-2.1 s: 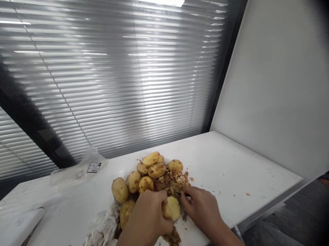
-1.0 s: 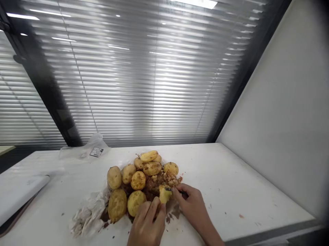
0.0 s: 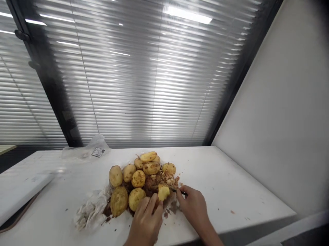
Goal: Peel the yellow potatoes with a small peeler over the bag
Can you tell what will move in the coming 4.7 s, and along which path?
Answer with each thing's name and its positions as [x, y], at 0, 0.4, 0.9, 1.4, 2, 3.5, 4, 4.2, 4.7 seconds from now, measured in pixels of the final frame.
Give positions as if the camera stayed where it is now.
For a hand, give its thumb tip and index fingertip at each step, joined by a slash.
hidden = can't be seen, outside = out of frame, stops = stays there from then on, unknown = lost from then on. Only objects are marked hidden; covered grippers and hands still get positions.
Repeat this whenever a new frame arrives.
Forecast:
small dark peeler: [179, 192] [177, 194] [174, 192] [171, 192] [176, 195] [176, 195] [175, 191] [169, 192] [171, 193]
right hand: [178, 190]/[177, 198] [174, 189]/[172, 197] [173, 189]/[171, 196] [172, 192]/[170, 198] [175, 192]/[172, 197] [176, 192]/[172, 197] [175, 189]/[172, 197] [172, 190]/[169, 197] [172, 191]/[170, 198]

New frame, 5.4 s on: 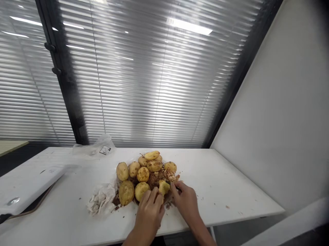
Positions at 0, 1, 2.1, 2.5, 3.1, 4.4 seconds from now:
small dark peeler: [174, 187] [175, 190] [178, 192] [176, 193] [179, 197] [175, 193]

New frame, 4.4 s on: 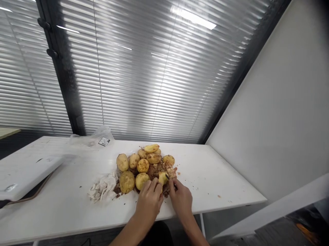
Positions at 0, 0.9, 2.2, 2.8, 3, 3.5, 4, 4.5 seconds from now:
partly peeled yellow potato: [163, 179] [163, 179] [162, 180] [161, 186] [162, 189] [161, 186] stops
small dark peeler: [172, 182] [172, 186] [181, 185] [176, 176] [173, 169] [169, 178] [170, 176] [169, 173]
right hand: [172, 180]/[170, 185] [171, 183]/[168, 189] [180, 183]/[177, 189] [177, 176]/[172, 177] [171, 169]/[167, 171] [173, 175]/[171, 180] [173, 175]/[172, 180] [174, 174]/[172, 178]

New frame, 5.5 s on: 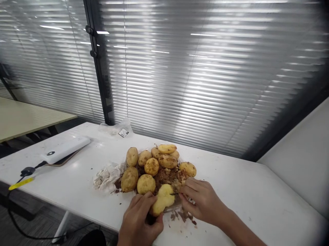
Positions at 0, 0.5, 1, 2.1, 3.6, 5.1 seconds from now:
right hand: [182, 194]/[181, 198] [182, 195]/[181, 200] [183, 193]/[180, 197] [181, 194]/[179, 200] [180, 197]/[183, 207] [180, 193]/[182, 201]

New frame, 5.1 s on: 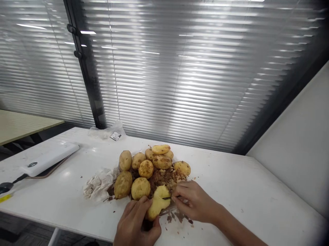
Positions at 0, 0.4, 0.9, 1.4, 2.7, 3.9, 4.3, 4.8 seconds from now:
small dark peeler: [169, 197] [173, 192] [169, 199] hidden [169, 192] [167, 192] [168, 199] [173, 189]
right hand: [175, 195]/[178, 202] [176, 192]/[178, 198] [175, 195]/[177, 203] [175, 190]/[174, 198] [174, 197]/[175, 200] [172, 202]/[172, 203] [173, 202]/[175, 205] [176, 199]/[176, 201]

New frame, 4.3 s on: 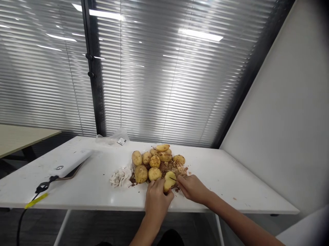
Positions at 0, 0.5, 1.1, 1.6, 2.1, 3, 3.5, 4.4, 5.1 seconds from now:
small dark peeler: [174, 179] [177, 172] [174, 177] [175, 174] [175, 174] [175, 175] [173, 176] [175, 178] [178, 153]
right hand: [178, 180]/[179, 182] [180, 177]/[180, 179] [178, 179]/[179, 181] [177, 179]/[179, 182] [179, 178]/[180, 180] [178, 178]/[180, 181] [176, 179]/[177, 180] [179, 178]/[180, 181] [181, 154]/[177, 154]

